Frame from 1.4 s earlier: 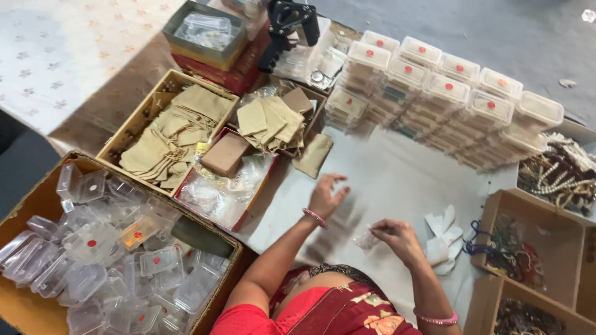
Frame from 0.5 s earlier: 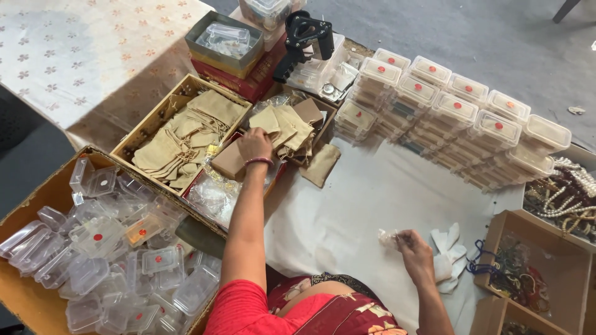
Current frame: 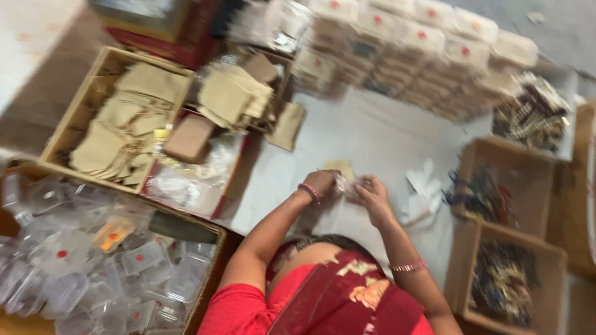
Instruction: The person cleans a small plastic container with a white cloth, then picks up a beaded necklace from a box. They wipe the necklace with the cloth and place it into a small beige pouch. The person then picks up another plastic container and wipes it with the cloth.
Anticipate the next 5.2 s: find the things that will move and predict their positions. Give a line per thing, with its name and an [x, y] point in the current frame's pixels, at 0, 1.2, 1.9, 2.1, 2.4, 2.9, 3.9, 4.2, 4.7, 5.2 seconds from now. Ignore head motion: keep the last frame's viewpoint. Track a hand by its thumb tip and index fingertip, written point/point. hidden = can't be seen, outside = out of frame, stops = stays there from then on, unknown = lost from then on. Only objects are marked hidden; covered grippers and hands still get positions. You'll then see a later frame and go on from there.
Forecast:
small beige drawstring pouch: [339, 169] [357, 172] [354, 182] stops
stack of beige pouches: [235, 95] [235, 95] [235, 95] [223, 122] [222, 120] [248, 102] [278, 107] [347, 127] [316, 134] [320, 131]
small clear jewelry packet: [346, 187] [363, 196] hidden hidden hidden hidden hidden hidden hidden hidden
left hand: [335, 181]/[336, 178] [354, 191]/[353, 185] [320, 180]/[314, 164] [246, 143]/[213, 143] [218, 141]/[173, 134] [241, 101]/[223, 87] [279, 110]/[251, 85] [338, 129]/[328, 97] [337, 154]/[326, 124] [327, 129]/[301, 102]
right hand: [357, 186]/[358, 178] [362, 196]/[364, 191] [350, 207]/[353, 189] [354, 208]/[356, 190] [354, 208]/[357, 190] [356, 212]/[359, 195] [356, 216]/[359, 196] [356, 215]/[358, 197] stops

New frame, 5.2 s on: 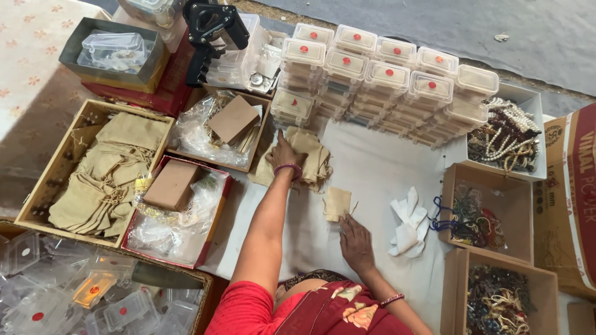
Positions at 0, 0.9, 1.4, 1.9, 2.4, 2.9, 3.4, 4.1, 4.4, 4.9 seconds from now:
small beige drawstring pouch: [337, 204] [337, 204] [334, 207] [334, 224] [334, 225] [335, 234] [336, 218] [329, 213] stops
stack of beige pouches: [300, 157] [258, 205] [246, 211] stops
left hand: [308, 154]/[279, 130] [265, 202]/[257, 179] [318, 226]/[317, 211] [328, 219]/[331, 211] [332, 226]/[336, 217] [335, 234]/[333, 222] [325, 220]/[321, 204] [314, 229]/[313, 220] [312, 226]/[308, 217] [320, 218]/[320, 211]
right hand: [342, 235]/[343, 217] [343, 238]/[343, 219] [336, 226]/[333, 214] [335, 224]/[337, 213] [333, 227]/[339, 221] [341, 221]/[333, 223] [343, 224]/[343, 217] [350, 230]/[350, 228] [347, 232]/[350, 230] [329, 229]/[328, 224]

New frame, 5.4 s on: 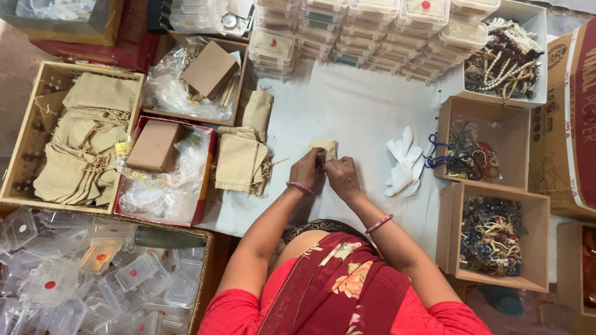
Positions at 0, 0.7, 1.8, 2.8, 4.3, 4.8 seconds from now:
small beige drawstring pouch: [323, 152] [323, 148] [326, 165] [361, 145] [375, 147] [375, 147]
white cloth: [404, 163] [404, 163] [404, 163] [404, 163] [298, 178] [300, 178]
left hand: [321, 166]/[321, 150] [324, 168]/[326, 146] [325, 161]/[321, 159] [320, 167]/[317, 156] [126, 260]/[109, 269] [127, 311]/outside
right hand: [327, 166]/[327, 168] [329, 170]/[324, 164] [329, 166]/[324, 157] [354, 157]/[363, 145] [307, 189]/[313, 187] [309, 189]/[314, 188]

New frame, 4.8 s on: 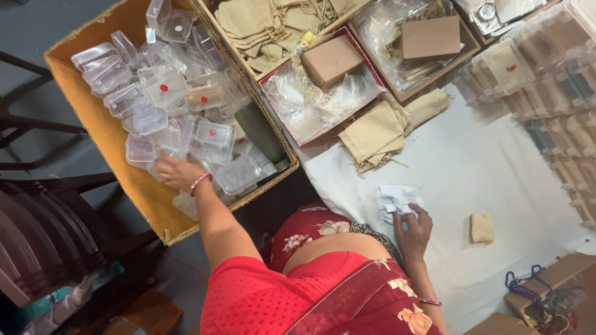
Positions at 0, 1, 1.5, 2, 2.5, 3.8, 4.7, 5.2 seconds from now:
white cloth: [398, 200] [401, 205] [426, 220] [484, 245] [488, 264] [478, 247] [455, 236] [501, 237]
small clear plastic container: [149, 119] [158, 122] [424, 158] [455, 229] [460, 247] [456, 228] [466, 207] [456, 221]
left hand: [189, 156]/[160, 153] [183, 128]/[166, 120] [404, 167]/[417, 136] [465, 215]/[472, 214] [468, 239]/[480, 231] [464, 229]/[474, 223] [461, 200]/[470, 190] [462, 214]/[475, 210]
right hand: [396, 214]/[402, 219] [398, 219]/[404, 224] [429, 235]/[429, 226] [448, 245]/[466, 237] [457, 258]/[475, 252] [451, 238]/[466, 242] [432, 232]/[443, 230] [471, 243]/[488, 230]

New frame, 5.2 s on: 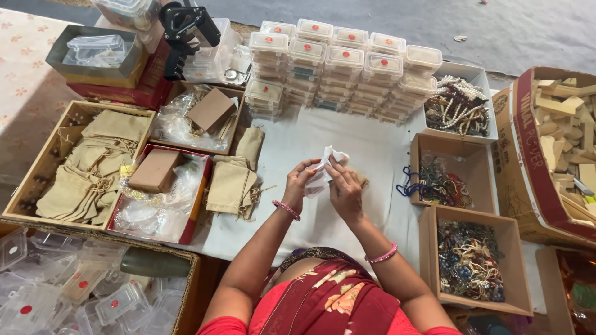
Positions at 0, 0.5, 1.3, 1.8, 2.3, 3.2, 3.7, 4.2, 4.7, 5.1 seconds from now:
white cloth: [332, 161] [308, 192] [316, 180] [329, 182] [318, 181] [332, 179] [327, 182] [321, 185] [334, 204] [325, 174]
small clear plastic container: [317, 177] [317, 187] [308, 190] [311, 188] [307, 190] [313, 190] [312, 190] [311, 189] [315, 184] [321, 198]
left hand: [313, 170]/[319, 160] [301, 174]/[314, 175] [298, 174]/[308, 179] [299, 173]/[311, 176] [298, 174]/[310, 176] [300, 175]/[311, 177] [300, 175]/[312, 177] [299, 173]/[311, 176] [313, 186]/[307, 172] [318, 183]/[322, 183]
right hand: [334, 180]/[328, 164] [308, 207]/[298, 196] [312, 189]/[307, 181] [333, 188]/[324, 186] [310, 192]/[307, 180] [334, 186]/[326, 182] [331, 189]/[321, 181] [325, 194]/[316, 194] [338, 186]/[335, 180] [332, 182]/[332, 170]

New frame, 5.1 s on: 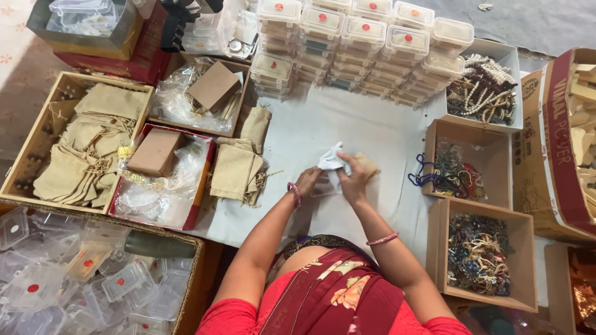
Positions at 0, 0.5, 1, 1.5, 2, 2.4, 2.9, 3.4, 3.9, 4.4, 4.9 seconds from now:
white cloth: [332, 159] [321, 166] [313, 167] [309, 170] [320, 174] [329, 176] [316, 175] [317, 162] [331, 181] [317, 161] [331, 180]
small clear plastic container: [325, 182] [316, 176] [315, 175] [316, 170] [316, 174] [313, 167] [315, 166] [311, 147] [326, 147] [315, 134] [331, 149]
left hand: [323, 167]/[327, 167] [318, 189]/[320, 164] [318, 183]/[320, 165] [318, 183]/[317, 159] [307, 172]/[309, 158] [300, 159]/[306, 161] [302, 160]/[316, 159] [308, 145]/[323, 139] [328, 164]/[334, 141] [305, 138]/[322, 131] [332, 167]/[327, 134]
right hand: [339, 167]/[339, 155] [331, 174]/[322, 161] [322, 176]/[309, 163] [317, 182]/[305, 170] [324, 179]/[320, 177] [304, 188]/[303, 179] [319, 182]/[323, 181] [318, 174]/[315, 164] [330, 161]/[324, 153] [316, 174]/[313, 166] [330, 165]/[324, 151]

